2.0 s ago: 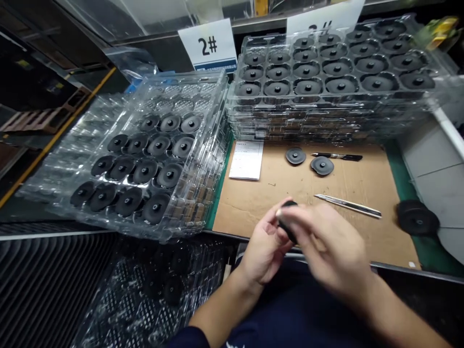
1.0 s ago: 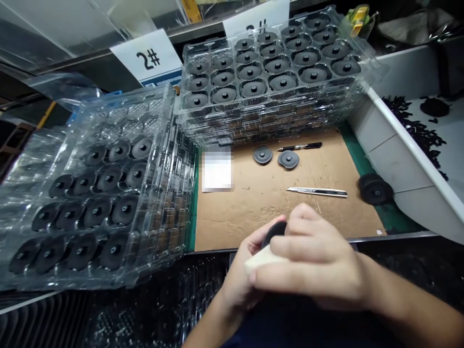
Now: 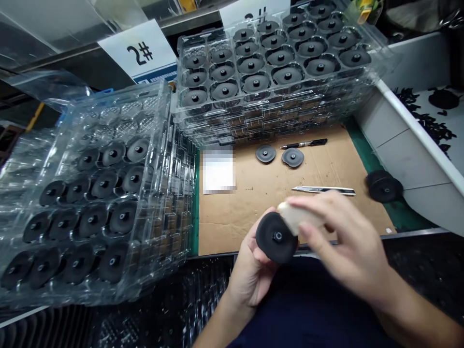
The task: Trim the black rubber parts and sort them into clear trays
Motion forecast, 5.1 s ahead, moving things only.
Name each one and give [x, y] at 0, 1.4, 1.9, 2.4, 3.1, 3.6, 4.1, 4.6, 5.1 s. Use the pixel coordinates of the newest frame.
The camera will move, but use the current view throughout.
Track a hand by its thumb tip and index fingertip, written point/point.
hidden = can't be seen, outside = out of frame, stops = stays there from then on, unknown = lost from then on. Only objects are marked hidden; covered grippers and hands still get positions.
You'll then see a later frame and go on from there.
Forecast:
black rubber disc: [277, 237] [282, 254] [279, 251] [276, 249] [261, 234] [278, 242] [281, 252] [274, 250] [274, 256]
cream wedge-shaped sponge: [296, 217] [311, 238] hidden hidden [249, 247] [287, 226] [293, 219] [297, 214] [250, 231]
left hand: [267, 250]/[271, 212] [256, 260]/[283, 224] unknown
right hand: [301, 228]/[288, 209] [312, 238]/[301, 231] [297, 249]/[271, 249] [292, 227]/[273, 226] [268, 260]/[250, 254] [299, 243]/[279, 233] [289, 231]/[269, 233] [300, 220]/[289, 212] [283, 230]/[262, 225]

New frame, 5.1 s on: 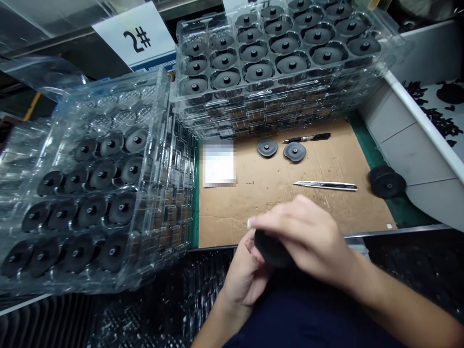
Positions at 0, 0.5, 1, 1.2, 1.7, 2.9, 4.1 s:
black rubber disc: [274, 247] [260, 228] [256, 221] [256, 231] [257, 239] [253, 219] [256, 219]
cream wedge-shaped sponge: [251, 222] [290, 201] [284, 218] [280, 226] [281, 206] stops
silver utility knife: [326, 185] [326, 185] [326, 185] [326, 185] [326, 185] [316, 230] [318, 231]
left hand: [259, 249]/[269, 225] [244, 234]/[256, 208] [260, 244]/[254, 208] [242, 244]/[249, 208] [229, 235]/[261, 213] [271, 231]/[230, 206] [271, 229]/[236, 203]
right hand: [285, 221]/[264, 216] [290, 209]/[281, 199] [266, 252]/[243, 241] [292, 232]/[277, 223] [292, 201]/[285, 192] [293, 229]/[287, 222] [293, 231]/[288, 223]

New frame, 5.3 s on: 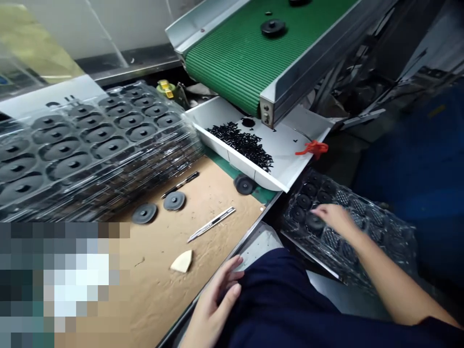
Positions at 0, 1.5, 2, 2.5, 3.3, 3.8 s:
black rubber disc: [248, 122] [248, 122] [244, 124] [232, 119] [139, 302] outside
cream wedge-shaped sponge: [182, 262] [182, 262] [182, 262] hidden hidden [189, 278]
right hand: [309, 214]/[310, 215] [266, 167]/[265, 164] [240, 125]/[244, 121] [224, 120]/[229, 115] [157, 267]/[95, 325] [174, 296]/[175, 287]

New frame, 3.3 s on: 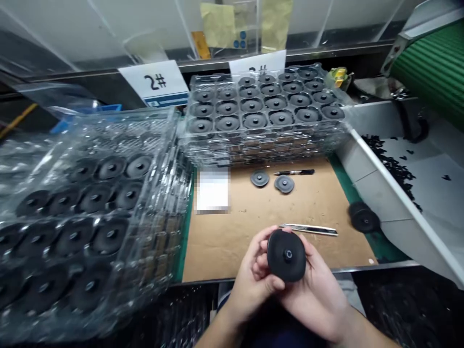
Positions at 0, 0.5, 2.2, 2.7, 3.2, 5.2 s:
black rubber disc: [286, 255] [217, 275] hidden [261, 283] [254, 270] hidden
cream wedge-shaped sponge: hidden [261, 248] hidden [271, 230] [277, 239] hidden
left hand: [284, 291]/[275, 230] [202, 288]/[213, 257] unknown
right hand: [295, 236]/[264, 246] [261, 252]/[259, 243] [269, 276]/[251, 271] [271, 238]/[260, 232] [277, 251]/[267, 235] [271, 267]/[253, 262]

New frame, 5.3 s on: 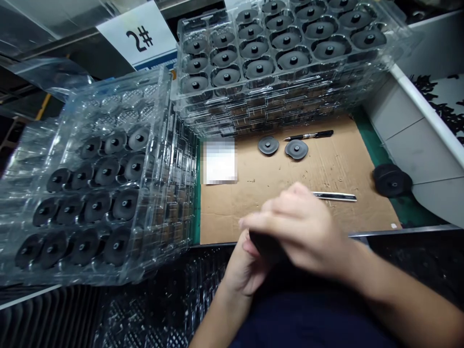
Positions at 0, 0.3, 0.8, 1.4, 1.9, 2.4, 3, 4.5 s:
black rubber disc: hidden [261, 232] [251, 223] [267, 249] [267, 241] [263, 229] [280, 228] [211, 26]
cream wedge-shaped sponge: hidden [283, 223] [251, 237] [253, 216] [255, 206] stops
right hand: [273, 225]/[253, 223] [285, 214]/[278, 213] [254, 241]/[237, 233] [257, 239]/[239, 237] [256, 202]/[248, 197] [284, 223]/[272, 219] [290, 240]/[280, 226] unknown

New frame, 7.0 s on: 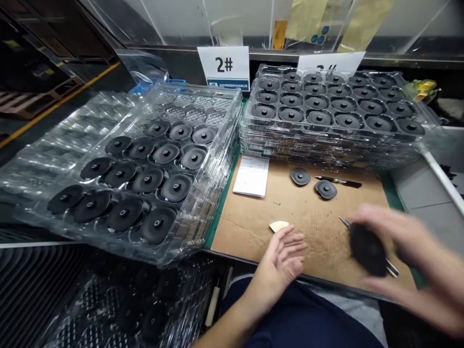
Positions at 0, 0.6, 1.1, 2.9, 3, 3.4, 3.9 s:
black rubber disc: hidden [250, 238] [265, 237] hidden [322, 277] [316, 253] [310, 254]
cream wedge-shaped sponge: [278, 226] [279, 229] [297, 229] hidden hidden [314, 255] [292, 237]
left hand: [302, 262]/[294, 229] [240, 239]/[246, 221] [258, 243]/[260, 217] unknown

